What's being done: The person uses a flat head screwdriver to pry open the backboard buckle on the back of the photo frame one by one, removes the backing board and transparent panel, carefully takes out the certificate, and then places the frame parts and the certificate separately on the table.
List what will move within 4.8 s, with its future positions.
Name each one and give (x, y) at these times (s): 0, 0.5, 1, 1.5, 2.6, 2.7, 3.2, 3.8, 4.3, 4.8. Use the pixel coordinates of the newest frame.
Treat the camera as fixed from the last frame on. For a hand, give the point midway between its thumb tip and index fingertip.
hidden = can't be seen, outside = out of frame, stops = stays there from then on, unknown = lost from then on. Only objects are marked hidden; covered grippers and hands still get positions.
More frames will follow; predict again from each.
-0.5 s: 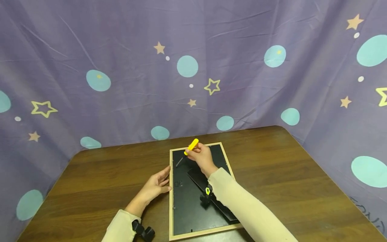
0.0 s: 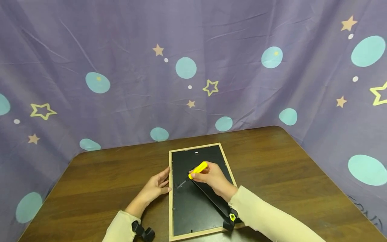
yellow-handled screwdriver: (193, 174) (201, 188) (197, 195) (195, 197) (195, 198) (195, 198) (195, 199) (195, 199) (190, 197) (176, 193)
right hand: (188, 173) (195, 189) (193, 195) (192, 197) (192, 198) (192, 198) (193, 199) (192, 200) (185, 198) (169, 197)

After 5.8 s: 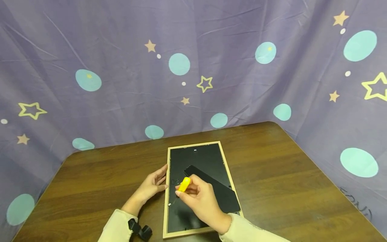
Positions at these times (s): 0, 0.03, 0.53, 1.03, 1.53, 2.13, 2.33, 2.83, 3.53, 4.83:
yellow-handled screwdriver: (182, 188) (184, 188) (201, 188) (198, 188) (205, 185) (205, 188) (206, 192) (203, 203) (201, 185) (199, 179)
wooden photo frame with black backing: (200, 186) (200, 186) (200, 186) (199, 187) (202, 187) (202, 187) (204, 188) (209, 192) stops
left hand: (164, 176) (164, 176) (164, 175) (165, 176) (166, 175) (165, 192) (166, 189) (170, 182) (159, 184) (159, 188)
right hand: (173, 191) (175, 190) (195, 187) (193, 184) (200, 181) (200, 184) (199, 188) (198, 198) (194, 183) (194, 176)

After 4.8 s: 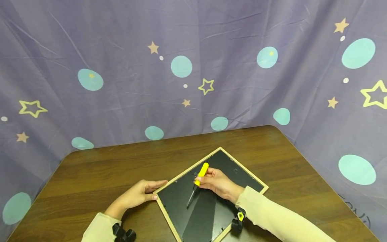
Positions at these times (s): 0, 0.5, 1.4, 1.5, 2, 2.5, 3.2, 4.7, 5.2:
yellow-handled screwdriver: (198, 182) (199, 178) (187, 168) (186, 169) (186, 172) (186, 172) (185, 171) (170, 167) (181, 168)
left hand: (158, 189) (160, 173) (161, 184) (162, 182) stops
right hand: (193, 178) (194, 176) (182, 167) (182, 168) (183, 170) (182, 170) (181, 171) (163, 168) (173, 167)

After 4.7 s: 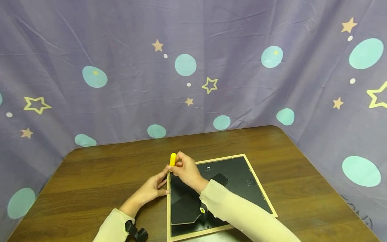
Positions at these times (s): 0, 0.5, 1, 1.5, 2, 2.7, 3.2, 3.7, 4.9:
yellow-handled screwdriver: (172, 165) (184, 167) (183, 168) (178, 165) (176, 164) (168, 165) (167, 166) (178, 164) (166, 165)
right hand: (166, 166) (175, 166) (175, 168) (170, 166) (167, 166) (162, 169) (162, 170) (169, 167) (158, 167)

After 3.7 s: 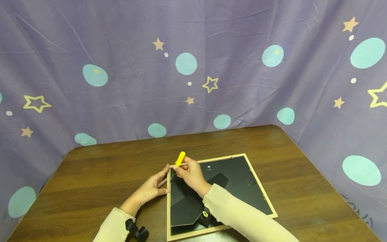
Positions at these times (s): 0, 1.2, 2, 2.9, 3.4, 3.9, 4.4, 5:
yellow-handled screwdriver: (178, 163) (167, 164) (179, 163) (200, 157) stops
left hand: (166, 178) (166, 179) (166, 178) (168, 172) (167, 185) (165, 189) (164, 173) (158, 177)
right hand: (170, 166) (159, 166) (170, 165) (192, 159) stops

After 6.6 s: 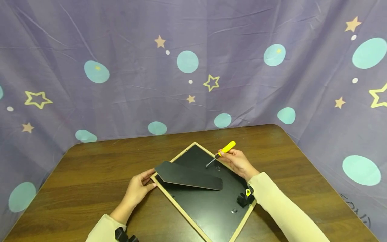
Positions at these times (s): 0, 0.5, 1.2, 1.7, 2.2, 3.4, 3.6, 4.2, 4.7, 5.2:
yellow-handled screwdriver: (222, 153) (225, 166) (232, 172) (210, 161) (189, 164) (187, 172) (187, 172) (187, 172) (186, 171) (183, 168)
left hand: (151, 176) (152, 167) (160, 160) (161, 173) (163, 178) stops
right hand: (215, 153) (219, 166) (224, 172) (203, 161) (182, 165) (180, 173) (180, 173) (180, 173) (178, 173) (174, 169)

